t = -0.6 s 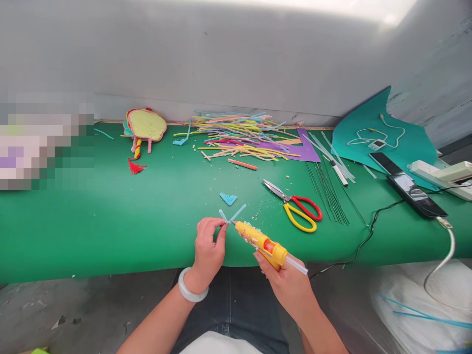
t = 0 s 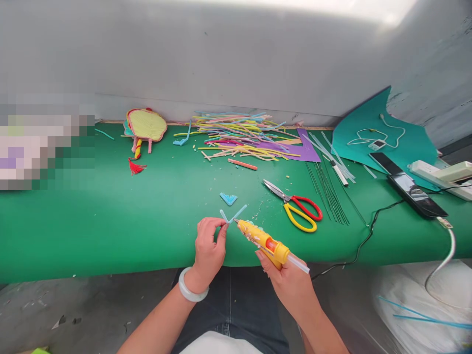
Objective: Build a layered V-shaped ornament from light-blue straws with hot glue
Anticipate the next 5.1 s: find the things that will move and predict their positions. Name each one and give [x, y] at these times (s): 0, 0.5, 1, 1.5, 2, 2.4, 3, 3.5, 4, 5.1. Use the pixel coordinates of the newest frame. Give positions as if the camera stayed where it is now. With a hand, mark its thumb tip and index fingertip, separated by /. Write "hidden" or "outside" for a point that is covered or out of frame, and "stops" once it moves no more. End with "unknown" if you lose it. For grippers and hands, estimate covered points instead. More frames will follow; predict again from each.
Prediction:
yellow hot glue gun: [266, 244] [265, 244] [266, 243] [261, 244] [264, 243] [298, 223] [299, 170] [301, 174] stops
light-blue straw bent into a V: [230, 221] [229, 221] [229, 220] [229, 221] [228, 221] [225, 220] [227, 218] [229, 215] [231, 205] [232, 204]
left hand: [224, 226]/[226, 226] [224, 225]/[225, 225] [223, 225]/[225, 226] [223, 225]/[225, 226] [223, 225]/[224, 226] [221, 221]/[222, 224] [224, 219]/[224, 222] [226, 214]/[227, 220] [227, 207]/[228, 209] [219, 197]/[228, 192]
right hand: [259, 250]/[259, 257] [258, 251]/[259, 260] [259, 250]/[261, 259] [254, 251]/[257, 260] [257, 252]/[260, 260] [286, 230]/[288, 233] [298, 167]/[297, 178] [277, 174]/[275, 180] [246, 177]/[243, 181] [244, 187]/[242, 191]

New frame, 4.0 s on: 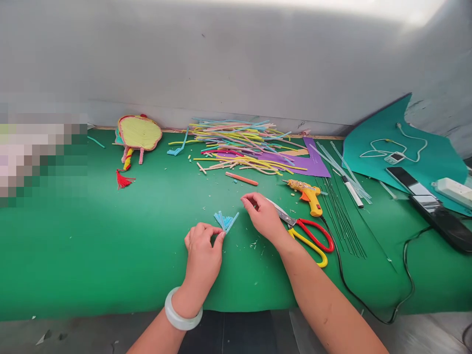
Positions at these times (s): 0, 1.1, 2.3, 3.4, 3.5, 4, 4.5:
left hand: [221, 233]/[222, 236] [211, 223]/[222, 217] [225, 254]/[226, 233] stops
right hand: [244, 198]/[241, 201] [242, 208]/[240, 212] [242, 216]/[241, 221] [242, 214]/[242, 219] [242, 214]/[242, 219] [242, 213]/[242, 219] [238, 209]/[239, 213]

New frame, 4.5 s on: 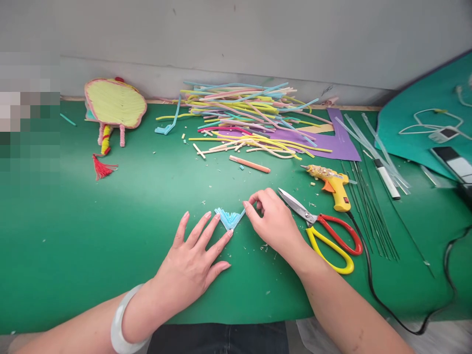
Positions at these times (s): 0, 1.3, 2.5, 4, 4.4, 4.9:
right hand: [246, 205]/[247, 210] [236, 219]/[231, 220] stops

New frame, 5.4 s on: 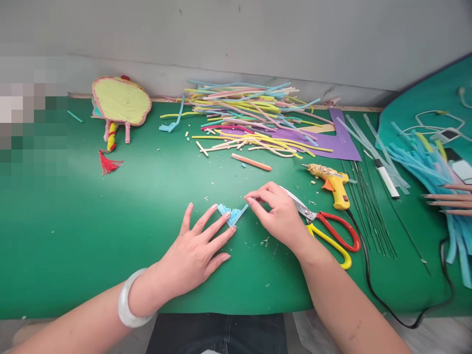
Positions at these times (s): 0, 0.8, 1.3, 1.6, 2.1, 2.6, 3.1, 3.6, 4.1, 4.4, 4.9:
left hand: [227, 253]/[235, 229] [231, 249]/[238, 222] [231, 248]/[238, 223] [229, 247]/[236, 215] [225, 241]/[231, 208] [209, 224]/[216, 203] [211, 227]/[218, 205] stops
right hand: [248, 201]/[244, 201] [247, 208]/[248, 206] [254, 197]/[253, 194] [257, 194]/[254, 194] [235, 221]/[231, 214] [238, 217]/[230, 215] [235, 220]/[229, 216] [233, 218]/[224, 216] [233, 219]/[223, 217] [238, 211]/[225, 207] [242, 212]/[227, 213]

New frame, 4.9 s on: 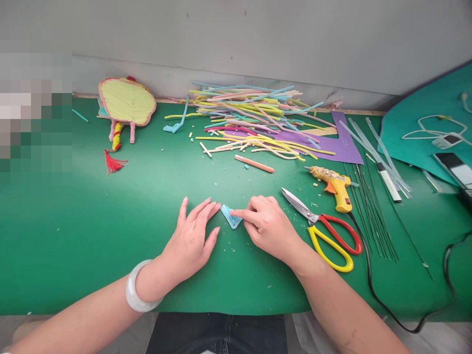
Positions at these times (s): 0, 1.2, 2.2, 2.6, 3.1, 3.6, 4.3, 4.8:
left hand: [215, 227]/[221, 204] [220, 238]/[232, 228] [232, 247]/[236, 227] [230, 245]/[239, 220] [226, 238]/[236, 210] [226, 239]/[236, 212] stops
right hand: [245, 213]/[230, 214] [249, 212]/[233, 211] [254, 208]/[241, 209] [251, 205]/[248, 207] [235, 229]/[235, 214] [237, 225]/[236, 216] [237, 222]/[235, 217] [236, 221]/[236, 217]

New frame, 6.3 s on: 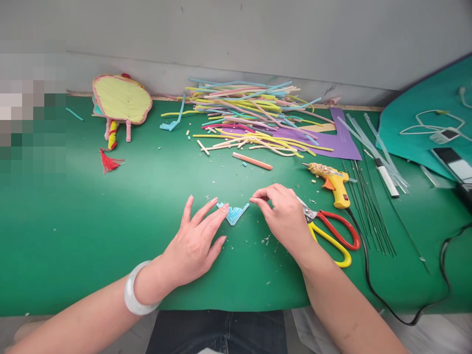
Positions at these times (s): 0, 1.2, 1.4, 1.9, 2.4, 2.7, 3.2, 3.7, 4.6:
left hand: [219, 235]/[233, 211] [222, 239]/[234, 219] [223, 238]/[234, 218] [222, 239]/[235, 218] [222, 239]/[235, 218] [222, 239]/[235, 218] [222, 239]/[236, 218] [204, 217]/[206, 216] [198, 211]/[195, 221]
right hand: [254, 196]/[255, 202] [233, 222]/[234, 213] [236, 221]/[233, 213] [235, 219]/[234, 213] [234, 218]/[233, 214] [234, 218]/[234, 214] [242, 211]/[236, 207] [261, 190]/[260, 192] [266, 185]/[266, 190]

